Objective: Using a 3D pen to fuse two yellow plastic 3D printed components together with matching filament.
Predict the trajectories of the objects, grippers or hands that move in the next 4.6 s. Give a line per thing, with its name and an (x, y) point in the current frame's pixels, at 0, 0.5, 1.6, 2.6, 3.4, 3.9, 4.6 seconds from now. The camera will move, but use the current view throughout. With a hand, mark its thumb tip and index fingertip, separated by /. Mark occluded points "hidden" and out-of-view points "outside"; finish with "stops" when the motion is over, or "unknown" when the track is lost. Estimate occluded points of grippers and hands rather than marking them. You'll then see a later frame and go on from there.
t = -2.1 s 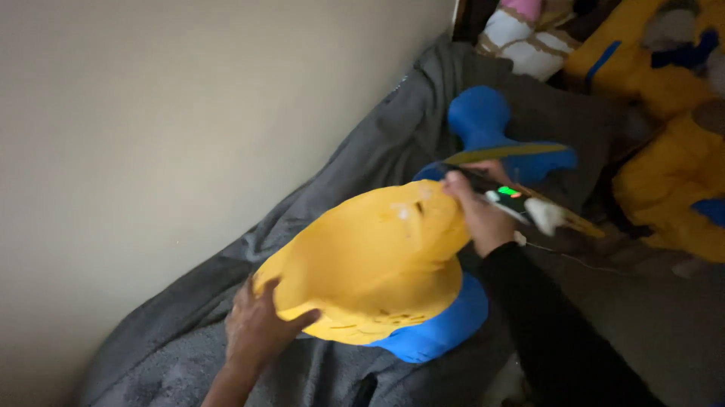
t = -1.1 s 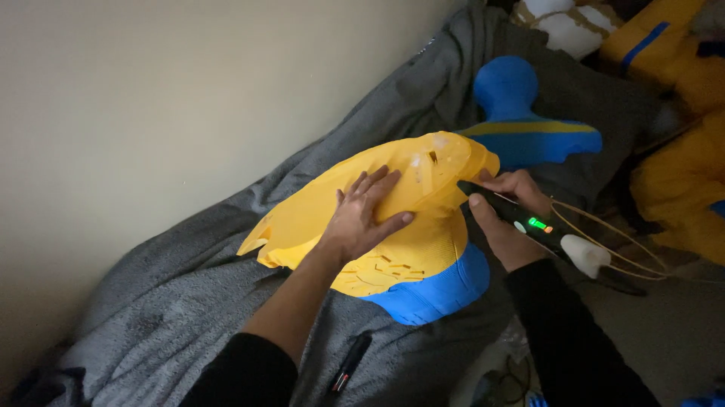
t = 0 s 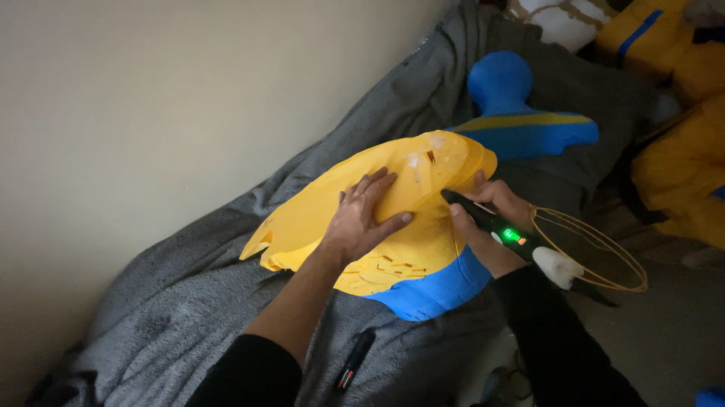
black 3D pen with yellow filament: (506, 235) (489, 243) (501, 241) (520, 230) (522, 232) (517, 235) (510, 241)
right hand: (455, 206)/(473, 205) (441, 215)/(454, 210) (453, 210)/(466, 208) (469, 198)/(488, 194) (473, 196)/(493, 193) (468, 202)/(487, 196) (461, 209)/(477, 208)

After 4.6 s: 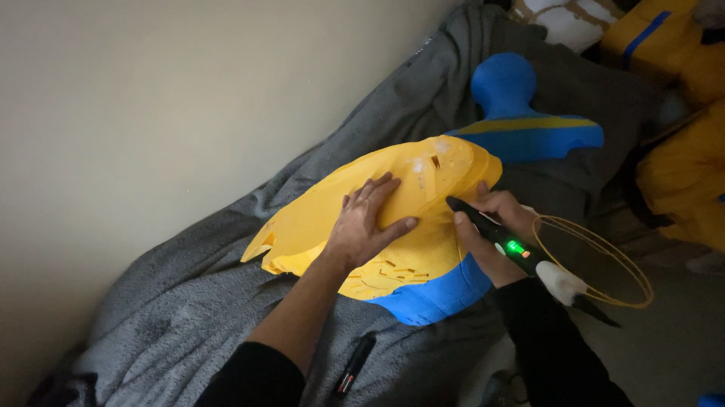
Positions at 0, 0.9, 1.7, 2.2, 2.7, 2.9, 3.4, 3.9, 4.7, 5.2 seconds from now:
black 3D pen with yellow filament: (511, 245) (496, 257) (514, 245) (505, 255) (493, 263) (490, 267) (485, 272) (498, 271) (486, 277) (497, 274)
right hand: (460, 213)/(477, 212) (446, 226)/(457, 219) (464, 211)/(484, 213) (456, 217)/(472, 218) (444, 231)/(461, 227) (442, 233)/(457, 230) (441, 237)/(450, 230) (454, 232)/(469, 227) (441, 241)/(455, 232) (454, 237)/(469, 228)

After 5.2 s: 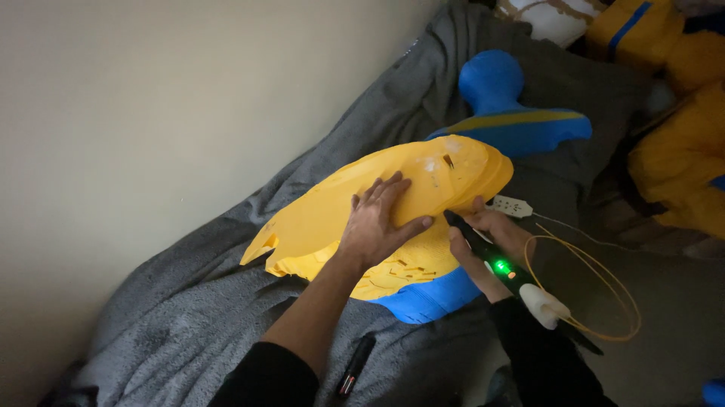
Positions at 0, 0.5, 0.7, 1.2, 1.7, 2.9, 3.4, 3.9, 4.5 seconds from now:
yellow and blue 3D printed torso: (397, 226) (396, 226) (398, 226) (399, 224) (398, 224) (394, 215) (399, 211) (415, 220) (401, 215)
black 3D pen with yellow filament: (498, 265) (491, 268) (493, 269) (504, 262) (494, 265) (497, 244) (512, 237) (557, 203) (522, 117)
left hand: (429, 223)/(405, 181) (431, 223)/(407, 180) (431, 223)/(407, 179) (431, 223)/(407, 179) (432, 220)/(408, 179) (386, 231)/(380, 186) (385, 232)/(372, 188) (319, 229)/(303, 202) (310, 308)/(281, 262)
right hand: (454, 231)/(469, 221) (447, 237)/(453, 228) (442, 242)/(440, 218) (459, 226)/(474, 216) (447, 232)/(455, 219) (453, 212)/(473, 204) (465, 189)/(482, 186) (514, 147)/(529, 144) (474, 109)/(485, 102)

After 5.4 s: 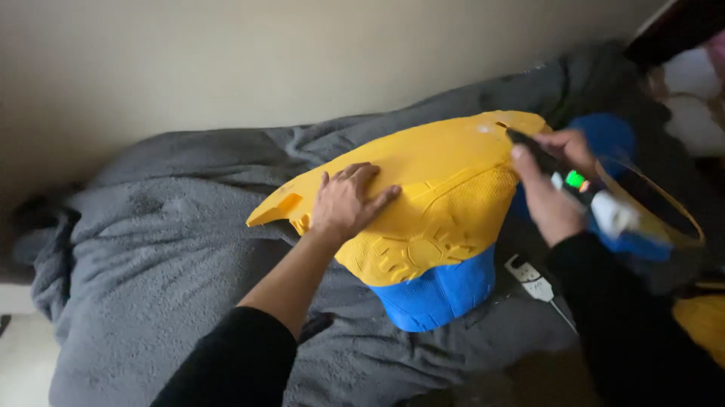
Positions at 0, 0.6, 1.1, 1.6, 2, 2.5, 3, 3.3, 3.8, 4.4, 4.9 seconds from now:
yellow and blue 3D printed torso: (419, 209) (415, 208) (411, 200) (410, 202) (410, 201) (411, 202) (411, 202) (412, 204) (411, 204) (412, 204) (407, 197)
black 3D pen with yellow filament: (569, 182) (498, 227) (487, 222) (479, 227) (476, 229) (485, 227) (492, 225) (489, 229) (477, 235) (486, 231) (489, 216)
left hand: (397, 190)/(373, 165) (408, 188)/(366, 168) (405, 187)/(362, 174) (402, 191)/(360, 176) (404, 192)/(362, 178) (406, 194)/(363, 179) (406, 196)/(363, 182) (410, 193)/(366, 185) (411, 193)/(365, 185) (413, 193)/(365, 184) (410, 181)/(395, 165)
right hand: (520, 151)/(538, 143) (454, 196)/(467, 193) (443, 192)/(462, 187) (437, 197)/(456, 190) (434, 202)/(453, 192) (442, 201)/(461, 193) (451, 195)/(469, 190) (448, 197)/(467, 193) (437, 205)/(456, 198) (443, 201)/(462, 194) (449, 186)/(467, 183)

